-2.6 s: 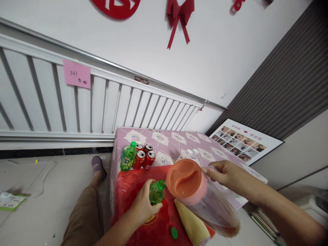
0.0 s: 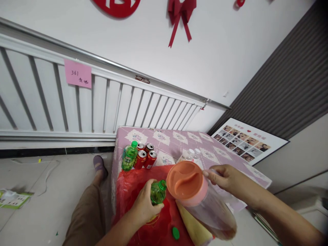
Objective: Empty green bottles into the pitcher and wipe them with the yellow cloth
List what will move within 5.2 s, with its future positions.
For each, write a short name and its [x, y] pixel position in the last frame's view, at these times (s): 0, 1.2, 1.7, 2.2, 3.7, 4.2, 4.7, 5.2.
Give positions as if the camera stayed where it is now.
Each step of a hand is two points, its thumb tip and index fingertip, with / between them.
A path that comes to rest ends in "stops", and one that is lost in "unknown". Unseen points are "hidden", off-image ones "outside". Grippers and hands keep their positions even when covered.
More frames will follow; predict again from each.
green plastic bottle: [157, 193] [155, 196] [155, 198] [165, 198] [155, 199] [153, 199] [156, 196] [156, 196]
clear pitcher with orange lid: [201, 200] [174, 170] [175, 167] stops
green bottle cap: [176, 233] [176, 233] [176, 233] [176, 233] [176, 233] [173, 234] [171, 212] [169, 183]
left hand: [159, 205]/[156, 182] [155, 205]/[153, 182] [155, 208]/[151, 181] [148, 175]/[145, 186] [152, 207]/[148, 180] [154, 207]/[150, 182] [158, 204]/[156, 183] [158, 204]/[156, 182]
right hand: [200, 173]/[215, 184] [192, 171]/[186, 178] [199, 183]/[196, 182] unknown

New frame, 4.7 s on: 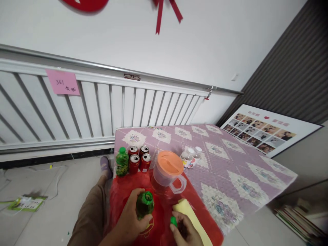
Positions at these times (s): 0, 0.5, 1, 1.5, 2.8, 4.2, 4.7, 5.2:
green bottle cap: [161, 223] [151, 196] [148, 197] stops

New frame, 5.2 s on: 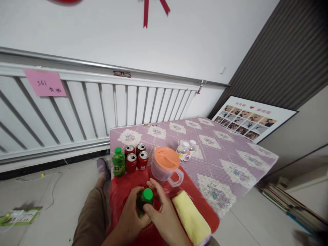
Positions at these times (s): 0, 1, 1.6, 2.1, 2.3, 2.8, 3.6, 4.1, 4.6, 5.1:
folded yellow cloth: [192, 217] [192, 217] [192, 217] [196, 222] [208, 228] [195, 218] [166, 219] [155, 229] [195, 225] [171, 222]
right hand: [147, 206]/[149, 181] [148, 201]/[145, 186] [189, 207]/[190, 197] [191, 214]/[191, 201] [198, 217]/[196, 207] [184, 210]/[183, 193] [165, 229]/[163, 206] [155, 234]/[152, 213] [187, 222]/[181, 201] [166, 208]/[159, 201]

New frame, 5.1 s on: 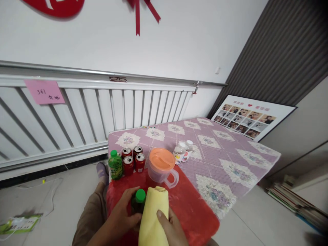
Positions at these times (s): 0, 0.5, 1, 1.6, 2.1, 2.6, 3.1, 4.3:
folded yellow cloth: [154, 217] [162, 216] [156, 220] [155, 217] [160, 216] [154, 219] [155, 212] [156, 219]
left hand: [137, 215]/[140, 188] [134, 215]/[138, 188] [133, 215]/[138, 190] [137, 213]/[136, 194] [134, 211]/[133, 187] [132, 212]/[136, 190] [134, 209]/[135, 191] [132, 208]/[137, 188]
right hand: [158, 208]/[154, 202] [169, 206]/[166, 194] [159, 212]/[156, 202] [159, 205]/[155, 192] [163, 204]/[161, 194] [155, 207]/[152, 199] [159, 197]/[157, 186] [157, 206]/[155, 197]

